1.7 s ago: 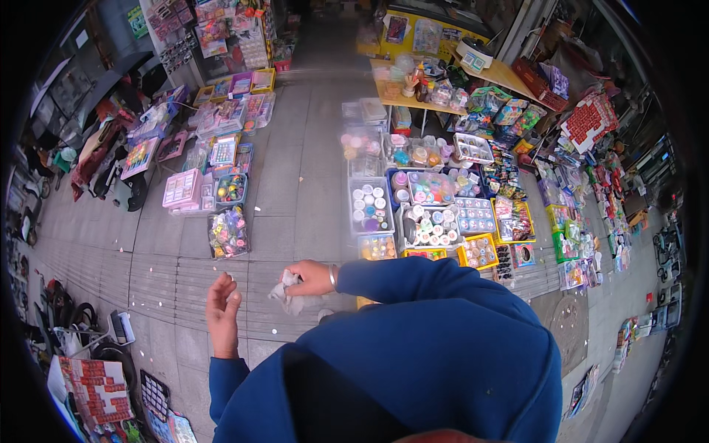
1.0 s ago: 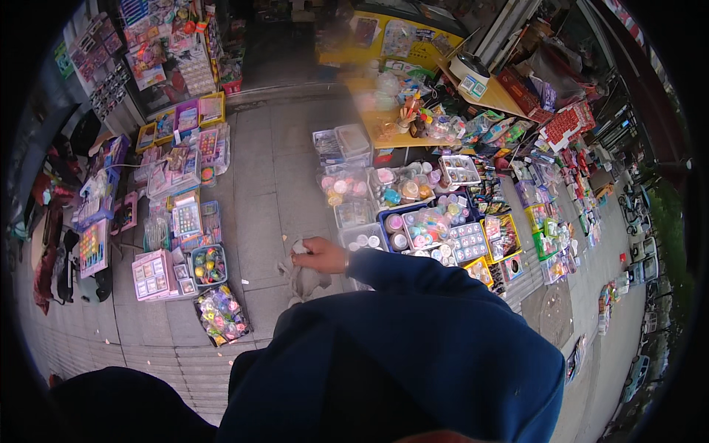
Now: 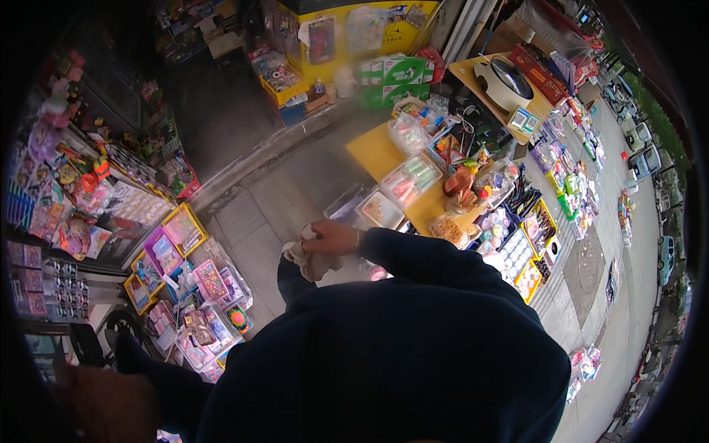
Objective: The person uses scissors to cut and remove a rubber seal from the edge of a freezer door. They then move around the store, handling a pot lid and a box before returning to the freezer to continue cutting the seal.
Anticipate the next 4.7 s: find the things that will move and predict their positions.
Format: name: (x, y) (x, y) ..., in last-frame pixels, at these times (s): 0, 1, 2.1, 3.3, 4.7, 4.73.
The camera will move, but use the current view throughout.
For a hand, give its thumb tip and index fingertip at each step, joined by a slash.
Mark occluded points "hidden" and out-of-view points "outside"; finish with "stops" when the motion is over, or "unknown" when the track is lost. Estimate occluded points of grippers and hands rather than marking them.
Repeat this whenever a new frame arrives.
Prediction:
crumpled gray-white rag: (310, 257) (321, 66) (327, 41) (400, 7) hidden hidden
left hand: (68, 381)/(39, 331) (285, 67)/(287, 66) outside outside outside outside
right hand: (302, 246)/(312, 242) (322, 54)/(316, 64) (325, 39)/(325, 39) outside/(400, 3) outside outside

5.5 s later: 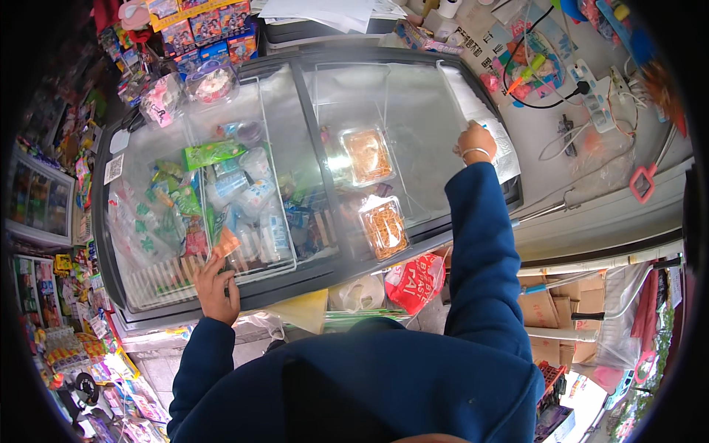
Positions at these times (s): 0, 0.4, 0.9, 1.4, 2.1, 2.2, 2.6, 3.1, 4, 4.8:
crumpled gray-white rag: hidden (425, 144) (414, 163) (446, 144) (459, 199) (465, 167) (431, 193) (368, 242) (426, 181) (343, 206)
white plastic mailer envelope: (481, 117) (459, 116) stops
clear packet of orange snacks: (367, 155) (367, 155) (381, 140) (438, 96) stops
clear packet of orange snacks: (384, 227) (384, 227) (384, 227) (384, 227) (447, 162) (460, 137) (459, 124) stops
left hand: (229, 280)/(230, 274) (229, 281)/(230, 275) (229, 279)/(230, 274) (228, 280)/(229, 274) (227, 276)/(228, 271) (227, 276)/(228, 271) (225, 273)/(227, 269) (225, 271)/(226, 265) (226, 273)/(227, 269) (242, 271)/(240, 267)
right hand: (465, 139)/(469, 131) (415, 117)/(422, 123) (410, 137)/(405, 139) (446, 113)/(454, 112) (464, 173)/(458, 172) (473, 144)/(466, 145) (404, 140)/(403, 131) (368, 256)/(359, 244) (428, 185)/(435, 176) (355, 212)/(356, 207)

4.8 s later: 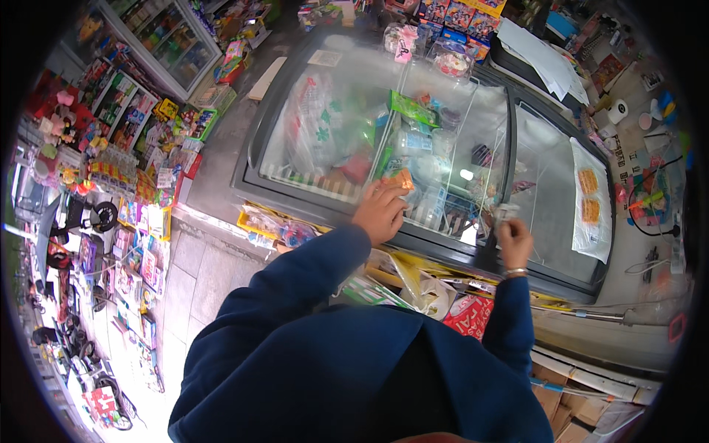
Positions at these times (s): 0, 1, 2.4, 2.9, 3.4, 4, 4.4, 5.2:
crumpled gray-white rag: (504, 214) (390, 194) (367, 93) (341, 114) stops
large black scissors: hidden (369, 20) (258, 197) (320, 233) (414, 308) (509, 355) (528, 289) (526, 274)
left hand: (400, 210)/(403, 206) (371, 38)/(370, 34) (264, 220)/(271, 215) (302, 234)/(321, 244) (424, 296)/(418, 300) (441, 327)/(447, 327) (507, 181)/(503, 191) (514, 194)/(507, 203)
right hand: (503, 225)/(504, 223) (390, 212)/(392, 202) (378, 104)/(385, 94) (345, 250)/(320, 229) (409, 312)/(421, 303) (549, 354)/(534, 347) (572, 293)/(547, 292) (570, 287)/(545, 285)

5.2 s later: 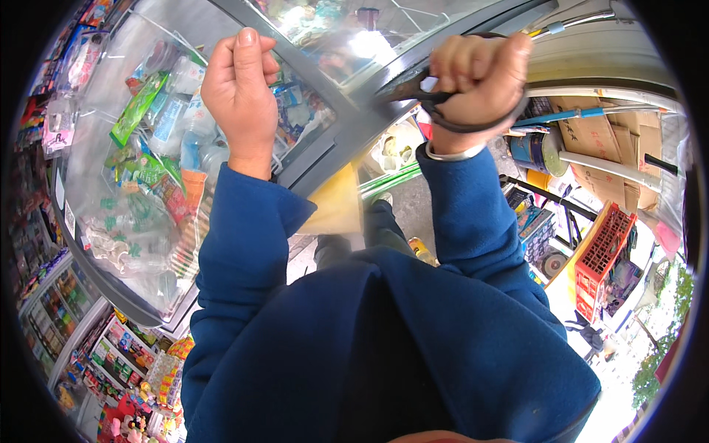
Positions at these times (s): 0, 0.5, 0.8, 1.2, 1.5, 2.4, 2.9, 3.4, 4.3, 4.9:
large black scissors: (432, 93) (424, 88) (421, 94) (429, 91) (435, 81) (488, 55) (452, 62) (453, 65) (462, 42) (454, 34)
left hand: (247, 33)/(270, 45) (253, 30)/(274, 42) (253, 31)/(275, 39) (250, 31)/(271, 40) (253, 33)/(273, 42) (257, 30)/(279, 39) (254, 31)/(274, 39) (249, 34)/(270, 40) (249, 32)/(268, 37) (346, 53)/(341, 31)
right hand: (545, 49)/(487, 76) (522, 28)/(477, 70) (542, 50)/(480, 84) (530, 72)/(469, 97) (556, 68)/(490, 86) (560, 26)/(528, 50) (533, 13)/(507, 39) (529, 8)/(505, 38) outside/(497, 12) outside/(485, 6)

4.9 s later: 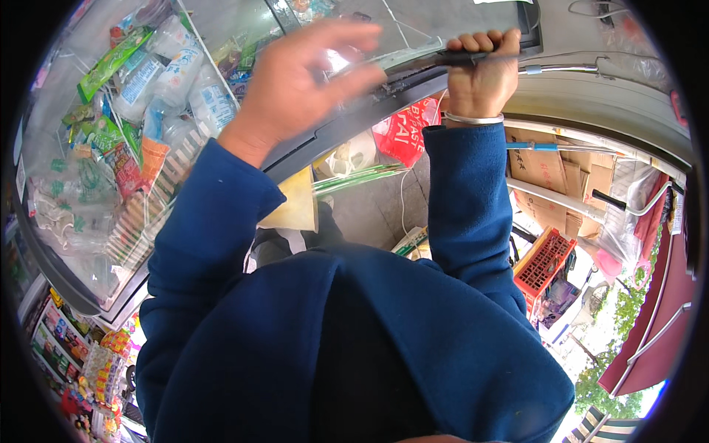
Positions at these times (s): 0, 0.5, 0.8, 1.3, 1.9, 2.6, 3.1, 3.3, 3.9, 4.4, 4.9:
large black scissors: (448, 59) (394, 53) (403, 68) (441, 66) (453, 61) (460, 69) (445, 72) (420, 74) (458, 70) (434, 76) (418, 84)
left hand: (358, 51)/(357, 30) (364, 65)/(373, 61) (368, 68)/(384, 72) (350, 45)/(360, 33) (318, 24)/(329, 17) (315, 21)/(324, 15) stops
right hand: (506, 34)/(485, 42) (482, 80)/(465, 62) (515, 47)/(466, 9) (522, 46)/(488, 27) (499, 30)/(474, 30) (520, 46)/(497, 42) (520, 44)/(494, 38) (502, 38)/(475, 35) (544, 57)/(517, 43) (519, 44)/(497, 42) (509, 49)/(484, 46)

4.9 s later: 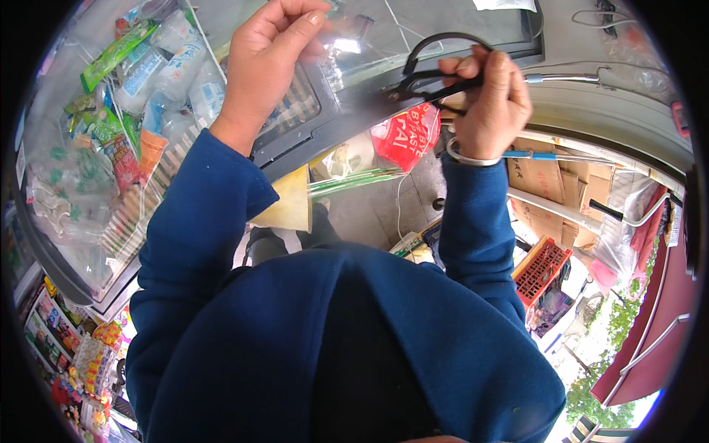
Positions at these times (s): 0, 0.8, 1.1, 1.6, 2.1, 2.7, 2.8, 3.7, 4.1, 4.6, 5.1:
large black scissors: (415, 87) (419, 86) (435, 79) (419, 84) (430, 78) (415, 85) (410, 94) (444, 90) (464, 88) (443, 95) (417, 98)
right hand: (508, 55)/(483, 51) (505, 49)/(481, 47) (521, 54)/(498, 47) (503, 49)/(480, 49) (510, 58)/(479, 53) (431, 79)/(461, 53) (437, 68)/(460, 48) (537, 57)/(502, 81) (540, 71)/(505, 87) (533, 76)/(499, 95) (504, 59)/(476, 85)

